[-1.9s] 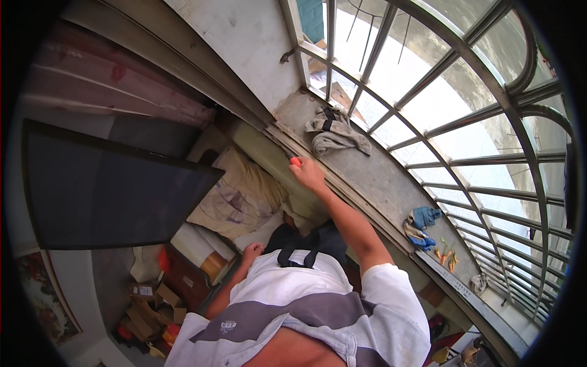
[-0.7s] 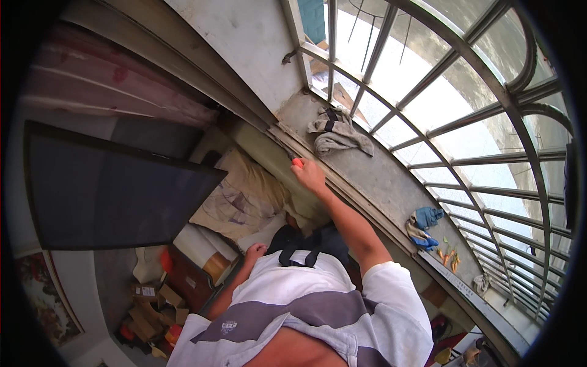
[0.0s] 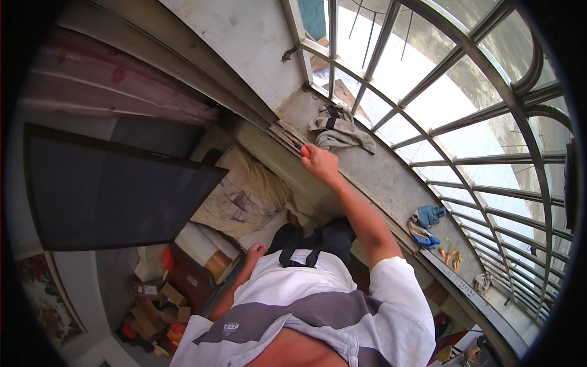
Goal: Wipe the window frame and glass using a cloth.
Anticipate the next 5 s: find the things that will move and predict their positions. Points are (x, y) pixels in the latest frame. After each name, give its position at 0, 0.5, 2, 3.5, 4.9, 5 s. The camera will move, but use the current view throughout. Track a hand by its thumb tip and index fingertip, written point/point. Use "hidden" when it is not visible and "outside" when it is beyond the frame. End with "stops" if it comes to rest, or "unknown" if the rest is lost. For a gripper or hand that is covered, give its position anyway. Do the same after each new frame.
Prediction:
orange-handled screwdriver: (302, 150) (302, 140) (301, 151) (306, 153) (296, 161) (296, 159)
right hand: (305, 158)/(308, 150) (312, 144)/(313, 143) (303, 157)/(304, 157) (305, 161)/(307, 159) (296, 165)/(301, 162) (297, 164)/(299, 164)

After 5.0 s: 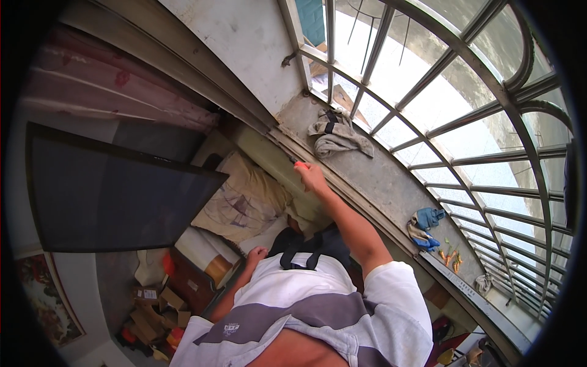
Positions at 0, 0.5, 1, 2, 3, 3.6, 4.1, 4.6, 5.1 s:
orange-handled screwdriver: (296, 163) (295, 160) (298, 159) (306, 165) (260, 241) (261, 246) (260, 255) (260, 254) (261, 258)
grey cloth with black stripe: (338, 137) (338, 137) (338, 137) (338, 137) (337, 135) (329, 140) (319, 140) stops
left hand: (265, 250)/(267, 248) (265, 250)/(266, 249) (265, 250)/(266, 248) (266, 249)/(267, 247) (259, 235)/(265, 238) (261, 243)/(267, 245) (261, 250)/(267, 252) stops
right hand: (297, 168)/(299, 168) (295, 167)/(297, 167) (299, 164)/(299, 167) (308, 172)/(312, 165) (327, 157)/(328, 143) (317, 165)/(315, 159) (293, 137)/(293, 132) (294, 143)/(288, 140) (285, 137)/(281, 131)

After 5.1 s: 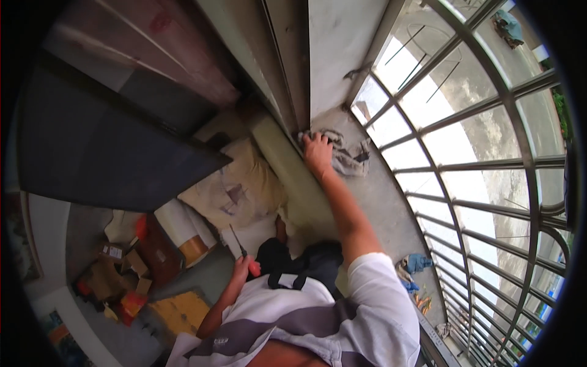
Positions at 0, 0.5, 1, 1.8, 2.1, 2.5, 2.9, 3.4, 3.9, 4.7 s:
orange-handled screwdriver: (247, 258) (251, 253) (252, 253) (249, 255) (253, 250) (252, 245) (253, 248) (252, 246) (247, 247) (255, 238)
grey cloth with black stripe: (338, 154) (343, 163) (341, 155) (337, 149) (360, 129) (360, 158) (324, 151) (340, 144) (333, 133) (331, 161)
left hand: (249, 253)/(253, 256) (253, 250)/(257, 253) (253, 251)/(257, 254) (251, 254)/(255, 256) (255, 248)/(258, 251) (255, 244)/(257, 247) (254, 249)/(256, 251) (254, 247)/(257, 250) (249, 247)/(252, 250) (257, 237)/(259, 241)
right hand: (310, 145)/(307, 137) (330, 161)/(328, 150) (317, 141)/(313, 132) (329, 148)/(325, 141) (359, 146)/(360, 131) (364, 163)/(364, 152) (323, 154)/(318, 145) (335, 146)/(338, 133) (343, 142)/(348, 131) (350, 171)/(348, 162)

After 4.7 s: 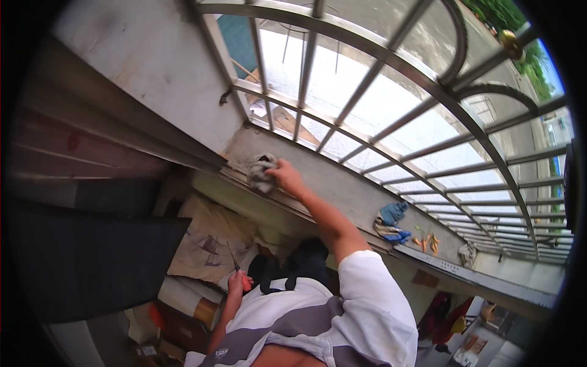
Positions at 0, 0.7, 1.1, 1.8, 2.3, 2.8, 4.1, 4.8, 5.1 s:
orange-handled screwdriver: (239, 272) (246, 264) (244, 265) (249, 263) (250, 264) (248, 263) (242, 276) (243, 278) (247, 282)
grey cloth with black stripe: (263, 173) (306, 185) (362, 191) (349, 200) (346, 200) (389, 212) (265, 160) (313, 195) (303, 182)
blue and beige rag bundle: (392, 223) (392, 223) (392, 223) (398, 225) (422, 232) stops
left hand: (240, 270)/(245, 273) (245, 255)/(249, 259) (243, 255)/(248, 258) (249, 253)/(252, 256) (251, 253)/(253, 256) (248, 254)/(251, 258) (243, 274)/(247, 276) (244, 276)/(249, 278) (246, 280)/(251, 282)
right hand: (281, 173)/(275, 167) (310, 202)/(306, 193) (378, 202)/(376, 195) (382, 230)/(380, 225) (349, 209)/(357, 198) (389, 225)/(393, 220) (286, 153)/(285, 145) (321, 195)/(322, 194) (303, 162)/(305, 161)

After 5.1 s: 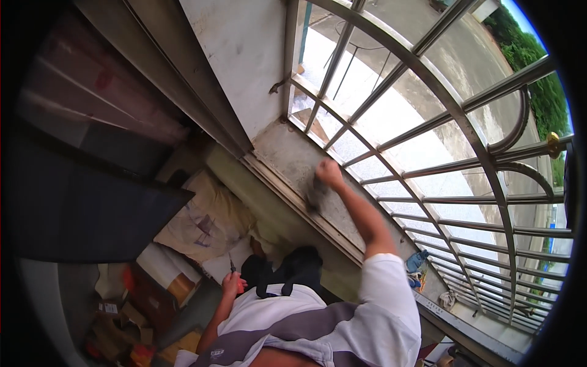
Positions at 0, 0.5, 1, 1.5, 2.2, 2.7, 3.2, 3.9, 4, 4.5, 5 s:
orange-handled screwdriver: (235, 273) (237, 269) (233, 280) (238, 278) (234, 281) (232, 279) (231, 277) (233, 274) (232, 273) (234, 264) (236, 256)
grey cloth with black stripe: (316, 191) (322, 191) (298, 158) (304, 186) (297, 128) (285, 135) (268, 144) (285, 177) (301, 155) (295, 186) (356, 213)
left hand: (235, 271)/(239, 274) (237, 266)/(242, 269) (233, 279)/(238, 281) (238, 276)/(241, 278) (235, 279)/(239, 281) (233, 279)/(237, 281) (232, 279)/(237, 281) (233, 272)/(238, 275) (233, 271)/(237, 274) (234, 257)/(238, 261) (235, 248)/(240, 252)
right hand: (324, 172)/(326, 172) (347, 196)/(355, 190) (302, 155)/(307, 145) (305, 182)/(304, 174) (298, 139)/(294, 127) (286, 136)/(282, 126) (281, 135)/(281, 126) (302, 169)/(304, 159) (314, 153)/(318, 145) (317, 197)/(314, 186) (352, 221)/(359, 222)

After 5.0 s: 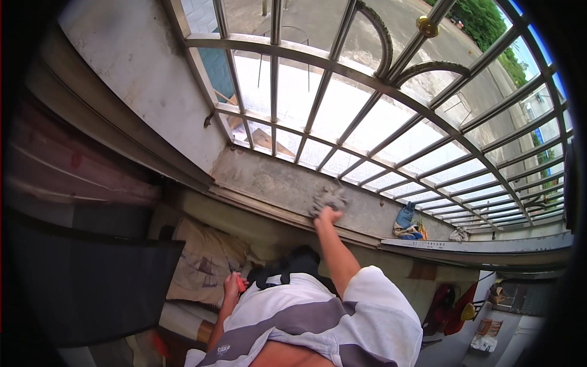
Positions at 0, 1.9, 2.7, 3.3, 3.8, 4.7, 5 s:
orange-handled screwdriver: (238, 280) (235, 289) (231, 285) (235, 275) (228, 274) (231, 262) (226, 265)
grey cloth with black stripe: (329, 200) (268, 161) (328, 184) (326, 228) (267, 239) (262, 237) (380, 224)
left hand: (234, 272)/(240, 275) (229, 281)/(236, 282) (225, 277)/(232, 280) (233, 268)/(237, 271) (229, 267)/(232, 274) stops
right hand: (327, 208)/(335, 207) (269, 180)/(266, 178) (347, 196)/(349, 192) (358, 219)/(356, 213) (286, 244)/(282, 237) (287, 238)/(285, 235) (373, 231)/(375, 228)

